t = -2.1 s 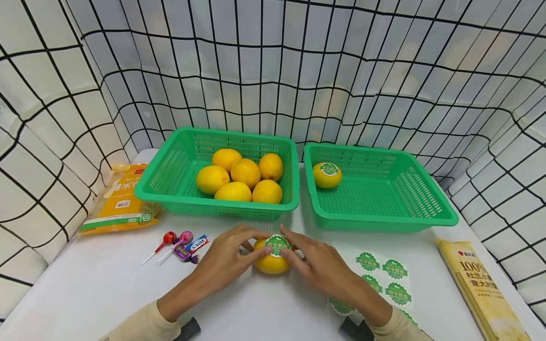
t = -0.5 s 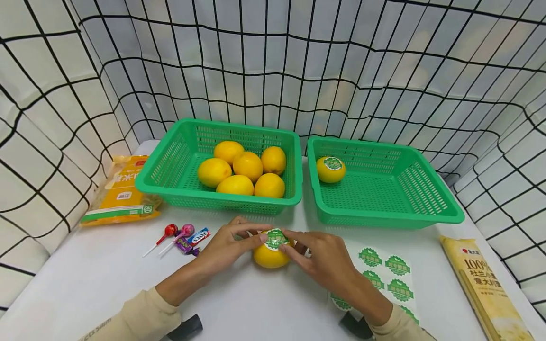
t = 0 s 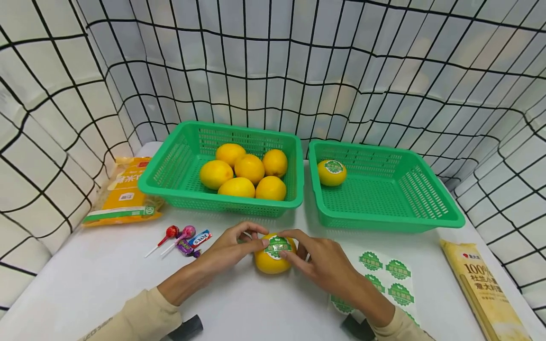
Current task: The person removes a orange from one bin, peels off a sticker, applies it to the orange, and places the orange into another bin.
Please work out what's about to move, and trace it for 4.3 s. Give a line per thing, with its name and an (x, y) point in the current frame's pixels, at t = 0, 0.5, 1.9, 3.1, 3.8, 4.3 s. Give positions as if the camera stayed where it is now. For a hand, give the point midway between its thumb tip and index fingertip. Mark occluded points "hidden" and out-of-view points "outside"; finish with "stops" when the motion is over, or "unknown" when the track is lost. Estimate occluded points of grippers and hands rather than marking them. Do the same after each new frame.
yellow-orange citrus fruit: (274, 255) (274, 256) (341, 231) (362, 176) stops
round green and white sticker: (278, 247) (278, 249) (349, 229) (363, 171) (364, 170) (365, 175)
left hand: (257, 236) (257, 238) (302, 200) (309, 199) stops
right hand: (268, 244) (266, 246) (329, 224) (349, 171) stops

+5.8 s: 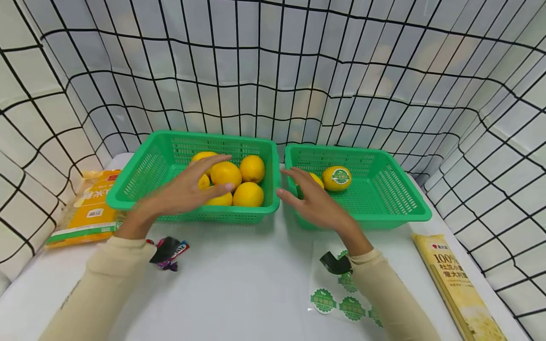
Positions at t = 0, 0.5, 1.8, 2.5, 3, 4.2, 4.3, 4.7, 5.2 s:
yellow-orange citrus fruit: (204, 160) (204, 160) (204, 162) (197, 136) (228, 205) (249, 257) (249, 256) (250, 256) (254, 258)
round green and white sticker: (323, 300) (323, 300) (323, 300) (323, 300) (323, 300) (323, 300) (323, 300) (324, 302) (318, 287)
left hand: (223, 171) (209, 138) (198, 154) (189, 127) (217, 195) (236, 251) stops
right hand: (270, 182) (262, 186) (261, 188) (261, 187) (263, 189) (300, 257) (307, 273) (312, 289) (308, 277)

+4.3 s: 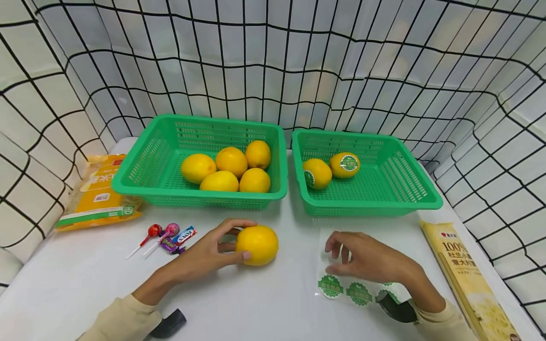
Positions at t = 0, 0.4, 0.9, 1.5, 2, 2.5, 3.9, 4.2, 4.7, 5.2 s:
round green and white sticker: (330, 286) (332, 290) (326, 275) (273, 240) (267, 240) (267, 240) (265, 234) stops
right hand: (314, 261) (319, 277) (316, 265) (268, 229) (258, 228) (257, 226) (264, 239) (264, 236) (259, 232) (262, 235)

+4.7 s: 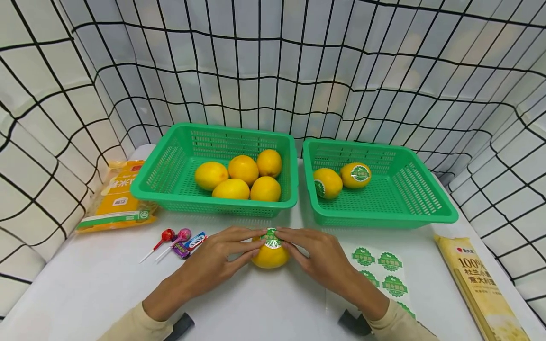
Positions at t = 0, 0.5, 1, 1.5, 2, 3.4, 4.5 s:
yellow-orange citrus fruit: (270, 250) (270, 250) (269, 250) (269, 251) (269, 251) (275, 259) (354, 223)
round green and white sticker: (272, 238) (273, 239) (273, 238) (274, 240) (273, 241) (280, 253) (363, 221)
left hand: (251, 248) (256, 237) (259, 232) (257, 234) (255, 234) (254, 244) (321, 173)
right hand: (269, 238) (272, 242) (271, 243) (270, 241) (264, 239) (262, 248) (338, 216)

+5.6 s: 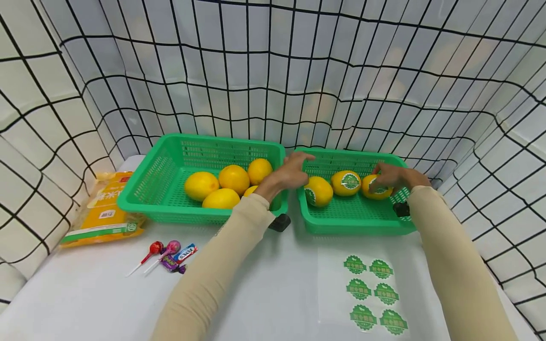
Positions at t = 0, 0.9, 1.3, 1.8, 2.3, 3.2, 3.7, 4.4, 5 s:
yellow-orange citrus fruit: (201, 186) (201, 186) (201, 186) (201, 186) (201, 186) (201, 186) (200, 185) (201, 175) (228, 176)
round green and white sticker: (378, 187) (379, 180) stops
left hand: (299, 169) (298, 174) (298, 174) (299, 176) (265, 177) (205, 158) (200, 177) (201, 166) (226, 171)
right hand: (360, 181) (358, 177) (362, 178) (359, 171) (331, 172) (269, 202) unknown

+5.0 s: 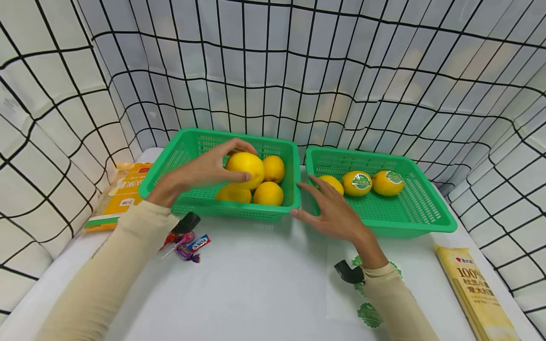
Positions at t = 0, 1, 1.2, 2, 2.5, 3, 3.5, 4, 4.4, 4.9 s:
yellow-orange citrus fruit: (245, 170) (272, 258) (275, 259) (271, 260) (267, 262) (274, 260) (281, 255) stops
round green and white sticker: (363, 263) (363, 263) (363, 263) (363, 263) (363, 263) (363, 263) (365, 262) (361, 258) (310, 258) (287, 254)
left hand: (243, 166) (271, 256) (272, 254) (268, 256) (264, 264) (265, 256) stops
right hand: (285, 197) (284, 194) (283, 194) (294, 189) (328, 218) (350, 259) (355, 255) (353, 252) (307, 250) (283, 245)

